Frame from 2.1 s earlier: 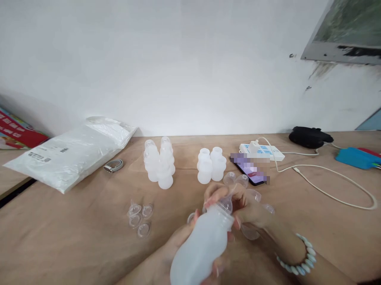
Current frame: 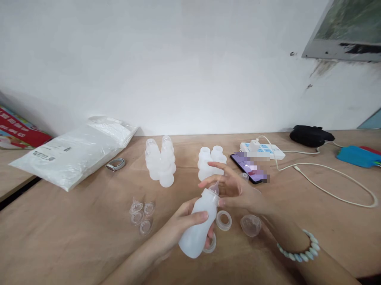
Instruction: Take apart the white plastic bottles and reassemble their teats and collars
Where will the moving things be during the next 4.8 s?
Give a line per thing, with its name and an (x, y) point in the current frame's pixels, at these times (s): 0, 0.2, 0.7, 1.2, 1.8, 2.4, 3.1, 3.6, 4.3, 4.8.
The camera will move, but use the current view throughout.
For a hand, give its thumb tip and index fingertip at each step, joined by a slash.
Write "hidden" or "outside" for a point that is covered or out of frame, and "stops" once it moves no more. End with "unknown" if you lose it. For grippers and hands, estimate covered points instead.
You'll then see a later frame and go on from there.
white plastic bottle: (199, 226) (201, 233) (200, 226) (196, 208) (200, 211) (199, 214) (176, 170) (185, 157) (181, 156) (180, 156)
clear collar with teat: (212, 192) (217, 200) (211, 192) (201, 184) (211, 191) (213, 200) (184, 150) (187, 144) (180, 145) hidden
clear dome cap: (229, 176) (229, 176) (229, 176) (229, 176) (239, 165) (218, 198) (186, 145) (186, 140) (180, 142) (179, 143)
capped white baby bottle: (167, 170) (167, 170) (167, 170) (167, 170) (167, 170) (167, 170) (167, 170) (167, 170) (182, 183) (175, 185)
left hand: (213, 213)/(214, 214) (212, 216)/(216, 218) (214, 215)/(211, 209) (207, 205)/(201, 194) (216, 215)/(208, 205) (218, 229)/(211, 219) (176, 188)/(166, 167) (154, 177)/(140, 164) (177, 199)/(184, 180) (178, 188)/(176, 173)
right hand: (214, 201)/(208, 170) (213, 193)/(211, 173) (208, 201)/(208, 198) (232, 169)/(232, 168) (239, 169)/(233, 166) (218, 214)/(209, 197) (189, 146)/(191, 148) (187, 144)/(187, 143) (180, 146)/(178, 141) (184, 189)/(180, 183)

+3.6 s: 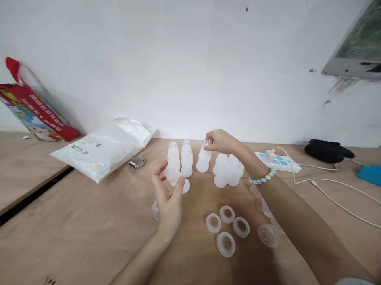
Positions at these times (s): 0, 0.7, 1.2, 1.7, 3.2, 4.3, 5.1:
clear collar with teat: (207, 149) (199, 149) hidden hidden hidden hidden hidden
clear dome cap: (208, 145) (199, 146) stops
capped white baby bottle: (183, 185) (201, 185) (197, 186) (184, 175) stops
clear silicone teat: (155, 205) (155, 205) (155, 205) (155, 205) (204, 196) (216, 198) (221, 212)
translucent screw collar: (214, 222) (214, 222) (214, 222) (214, 222) (220, 199) (215, 199) (217, 212)
left hand: (183, 176)/(172, 163) (195, 200)/(203, 183) (200, 189)/(198, 175) (155, 161)/(149, 154) (210, 199)/(211, 193) (219, 205)/(217, 192) (226, 226)/(218, 209)
right hand: (208, 149)/(207, 147) (199, 150)/(196, 145) (204, 191)/(201, 185) (181, 186)/(187, 180) (219, 206)/(216, 192) (217, 202)/(229, 211) (219, 211)/(232, 221)

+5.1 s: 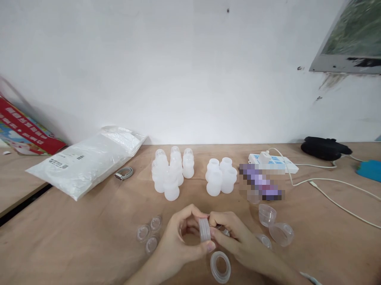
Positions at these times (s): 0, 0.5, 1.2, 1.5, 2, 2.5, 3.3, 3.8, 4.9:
clear silicone teat: (210, 230) (208, 220) (201, 225) (206, 221) (245, 187) (236, 191) (231, 217) (227, 223) (226, 217)
translucent screw collar: (204, 230) (199, 220) (200, 228) (205, 222) (245, 186) (228, 193) (224, 222) (222, 226) (219, 223)
white plastic bottle: (214, 183) (214, 183) (214, 183) (214, 183) (216, 180) (205, 220) (204, 249) (209, 235) (207, 236)
left hand: (215, 248)/(207, 226) (210, 237)/(205, 212) (216, 246)/(210, 212) (205, 228)/(205, 198) (221, 187)/(213, 175) (212, 204)/(214, 199) (216, 238)/(223, 236) (212, 244)/(216, 224) (221, 257)/(217, 231)
right hand: (207, 229)/(222, 240) (211, 217)/(218, 230) (207, 230)/(200, 223) (211, 219)/(206, 221) (253, 188)/(248, 183) (229, 203)/(228, 185) (218, 234)/(226, 222) (220, 217)/(214, 199) (214, 230)/(220, 223)

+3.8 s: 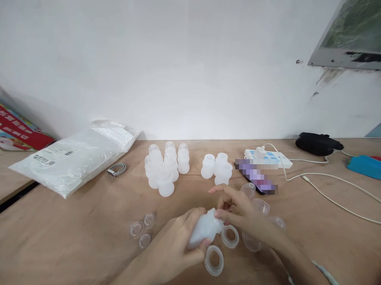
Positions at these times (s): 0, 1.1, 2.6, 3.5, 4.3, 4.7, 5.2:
clear silicone teat: (221, 219) (219, 212) (216, 204) (206, 199) hidden hidden hidden
translucent screw collar: (215, 221) (213, 218) (210, 208) (202, 203) hidden hidden hidden
white plastic bottle: (202, 230) (201, 231) (199, 218) (195, 215) (182, 173) stops
clear dome cap: (248, 191) (248, 191) (231, 196) (206, 202) (182, 155) stops
clear silicone teat: (149, 219) (149, 219) (149, 219) (149, 219) (149, 219) (149, 219) (161, 217)
left hand: (205, 239)/(209, 219) (214, 251)/(211, 226) (209, 229)/(203, 206) (209, 228)/(199, 197) (213, 259)/(228, 248) (214, 257)/(227, 249) (171, 214)/(175, 211)
right hand: (214, 213)/(208, 195) (208, 225)/(213, 218) (232, 202)/(225, 188) (207, 210)/(199, 194) (184, 165)/(180, 154) (210, 149)/(207, 142) (216, 222)/(217, 215)

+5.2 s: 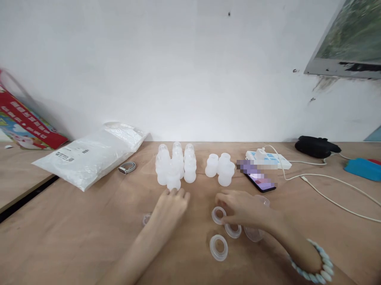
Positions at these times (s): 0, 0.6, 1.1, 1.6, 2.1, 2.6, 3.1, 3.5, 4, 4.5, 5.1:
clear silicone teat: (171, 208) (185, 205) (199, 204) (202, 200) (212, 202) (213, 200) (214, 205) (215, 206) (216, 207) (215, 206) (212, 200)
translucent screw collar: (219, 215) (210, 205) (203, 207) (206, 203) (207, 203) (209, 200) (208, 206) (209, 208) (209, 209) (208, 209) (207, 204)
left hand: (179, 207)/(182, 204) (178, 208)/(185, 208) (202, 213)/(204, 199) (204, 203)/(199, 197) (202, 206)/(208, 205) (209, 207)/(207, 198) (218, 224)/(217, 197) (219, 229)/(216, 201) (219, 228)/(216, 203) (219, 226)/(215, 206) (209, 200)/(216, 203)
right hand: (221, 215)/(221, 209) (210, 214)/(208, 203) (203, 218)/(202, 205) (203, 215)/(200, 200) (202, 215)/(211, 206) (204, 206)/(214, 213) (207, 209)/(218, 221) (211, 207)/(221, 222) (211, 208)/(220, 225) (212, 205)/(219, 226) (211, 206)/(208, 201)

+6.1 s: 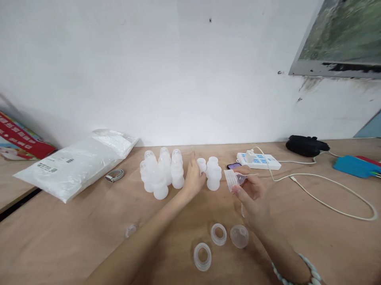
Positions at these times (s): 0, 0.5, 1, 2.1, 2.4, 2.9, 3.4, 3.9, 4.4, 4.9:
clear silicone teat: (240, 179) (239, 176) (211, 196) (206, 204) (207, 206) (202, 200) (199, 194) (205, 213) (208, 219) (199, 197)
translucent screw collar: (232, 180) (230, 177) (204, 204) (201, 212) (202, 213) (197, 205) (194, 201) (200, 220) (203, 223) (194, 203)
white plastic bottle: (201, 168) (197, 184) (180, 240) (182, 238) (189, 228) (184, 219) (180, 221) (181, 247) (191, 235) (185, 214)
left hand: (204, 174)/(198, 152) (206, 185)/(201, 171) (182, 210)/(205, 219) (187, 216)/(200, 221) (198, 230)/(195, 212) (194, 218)/(189, 204) (189, 212)/(181, 207) (192, 238)/(202, 245) (206, 250)/(197, 241) (195, 222)/(188, 212)
right hand: (230, 182)/(231, 174) (229, 180)/(228, 173) (208, 214)/(202, 194) (200, 220)/(202, 207) (195, 214)/(204, 212) (203, 196)/(197, 211) (208, 194)/(207, 183) (200, 242)/(194, 219) (191, 237)/(208, 221) (237, 207)/(227, 208)

